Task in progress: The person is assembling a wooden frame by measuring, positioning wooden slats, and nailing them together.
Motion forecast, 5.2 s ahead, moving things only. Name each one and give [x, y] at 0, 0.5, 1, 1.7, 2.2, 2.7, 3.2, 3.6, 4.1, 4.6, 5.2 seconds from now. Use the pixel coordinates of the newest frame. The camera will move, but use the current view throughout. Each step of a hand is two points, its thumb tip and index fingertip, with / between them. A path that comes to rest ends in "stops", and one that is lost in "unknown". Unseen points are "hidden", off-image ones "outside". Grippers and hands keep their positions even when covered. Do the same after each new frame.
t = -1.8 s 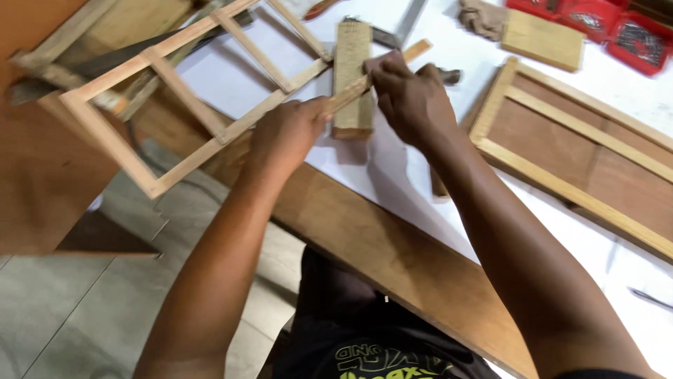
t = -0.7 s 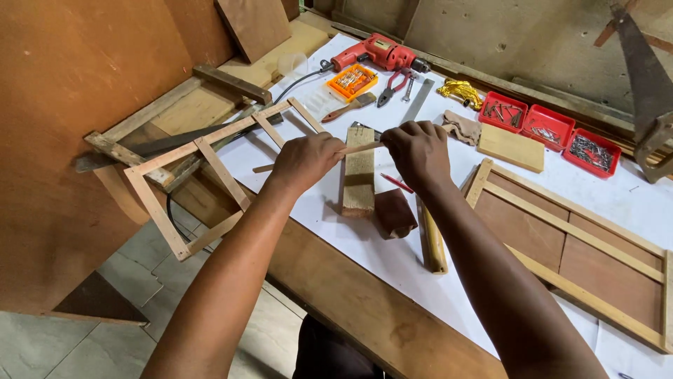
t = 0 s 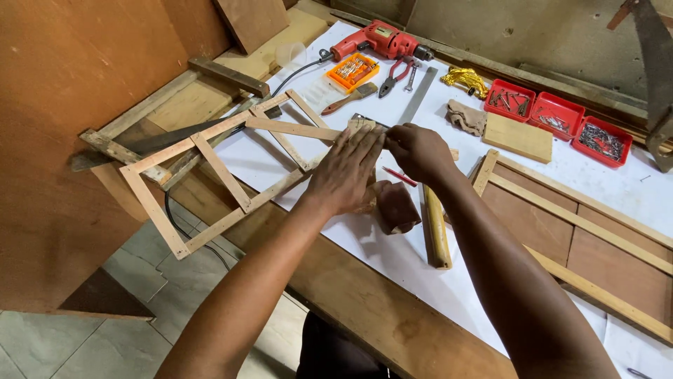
thin wooden slat: [352, 138] [381, 132] [355, 145] [537, 209] [613, 249] [587, 237] [552, 229] [556, 236] [553, 241] stops
left hand: [386, 177]/[378, 133] [305, 139]/[287, 93] [337, 157]/[340, 134] [501, 207]/[516, 195] [582, 241]/[590, 232] [540, 201]/[550, 180] [486, 192]/[484, 171] [569, 244]/[573, 224] [630, 281]/[627, 276] [642, 284]/[632, 275] [637, 287]/[640, 277]
right hand: [386, 142]/[388, 138] [423, 139]/[419, 137] [404, 166]/[403, 133] [595, 238]/[600, 224] outside [646, 273]/[653, 259] [611, 269]/[615, 255] [655, 269]/[660, 258] outside outside outside

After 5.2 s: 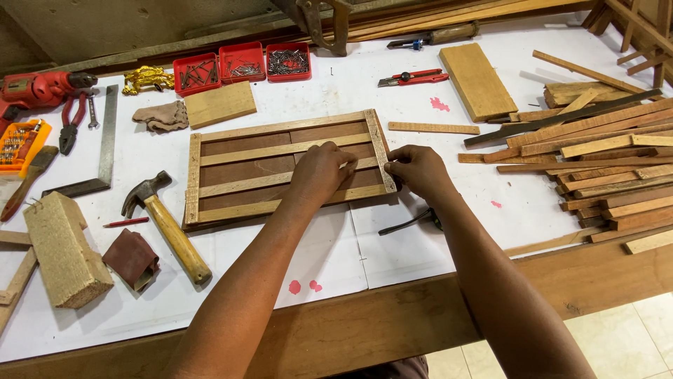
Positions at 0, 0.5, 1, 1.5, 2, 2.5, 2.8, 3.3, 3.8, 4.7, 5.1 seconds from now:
left hand: [353, 169]/[354, 159] [277, 157]/[271, 145] [189, 191]/[186, 185] [189, 191]/[187, 192] [189, 194]/[185, 191] [189, 193]/[185, 190] [186, 184]/[174, 176] [367, 167]/[362, 150] [364, 160]/[361, 150] [229, 200]/[214, 181] [116, 243]/[99, 225]
right hand: [386, 166]/[388, 160] [334, 153]/[338, 139] [222, 194]/[224, 184] [222, 192]/[222, 184] [223, 193]/[224, 185] [225, 193]/[224, 186] [248, 181]/[248, 162] [379, 182]/[398, 158] [382, 176]/[391, 158] [242, 207]/[239, 184] [141, 245]/[138, 223]

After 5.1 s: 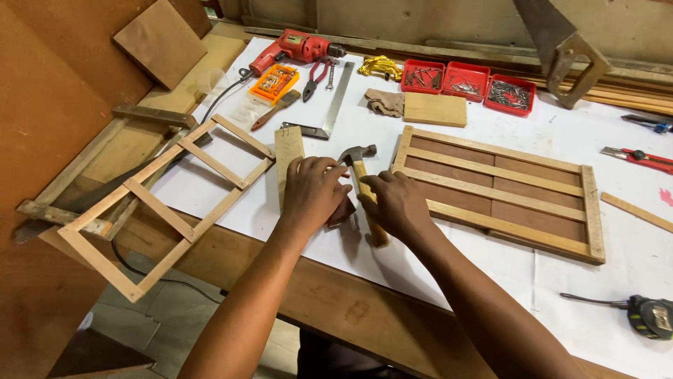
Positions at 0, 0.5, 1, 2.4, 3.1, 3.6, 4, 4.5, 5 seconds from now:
folded dark red sandpaper: [342, 212] [304, 195] [299, 199] stops
thick pale wooden block: [289, 158] [282, 162] [269, 167] stops
black and neon yellow tape measure: [652, 317] [652, 317] [652, 317] [583, 205] [431, 171] [435, 176] stops
left hand: [349, 188]/[344, 169] [288, 190]/[290, 168] [419, 194]/[425, 177] [657, 227]/[624, 196] [471, 178]/[455, 171] [465, 188]/[446, 179] [470, 182]/[446, 175] [458, 185]/[444, 180] [465, 190]/[449, 176]
right hand: [361, 198]/[365, 180] [295, 218]/[303, 202] [418, 213]/[421, 197] [651, 217]/[634, 204] [599, 218]/[592, 216] [593, 222]/[596, 220] [591, 220]/[593, 219] [592, 219]/[593, 220] [597, 220]/[599, 215]

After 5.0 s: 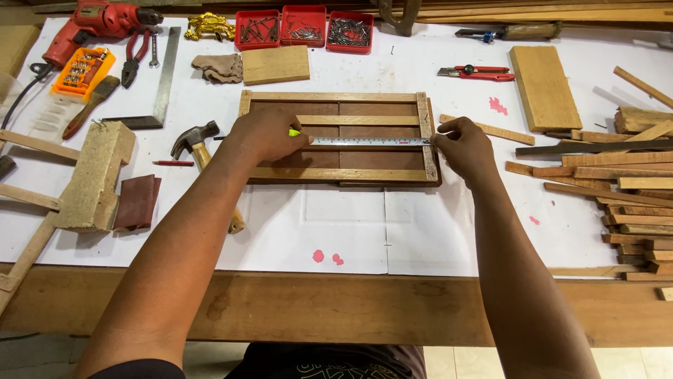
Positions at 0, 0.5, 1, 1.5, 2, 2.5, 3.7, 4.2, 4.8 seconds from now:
black and neon yellow tape measure: [290, 135] [287, 123] [281, 114] [281, 114] [281, 113] [286, 119] [279, 136] [274, 134] [274, 132]
red pencil: [173, 163] [173, 163] [173, 163] [158, 163] [343, 89] [437, 127] [433, 128] [443, 118] [387, 119]
left hand: [308, 143]/[294, 132] [280, 120]/[263, 107] [152, 132]/[152, 126] [131, 160]/[139, 162] [284, 115]/[277, 87] [292, 136]/[275, 97] [366, 148]/[366, 132] [365, 146]/[360, 141] [359, 145]/[359, 141]
right hand: [435, 139]/[439, 134] [359, 118]/[366, 106] [197, 137]/[202, 123] [173, 158]/[173, 152] [335, 88]/[332, 92] [429, 133]/[434, 131] [420, 135]/[428, 132] [430, 121]/[429, 126] [375, 116]/[378, 126]

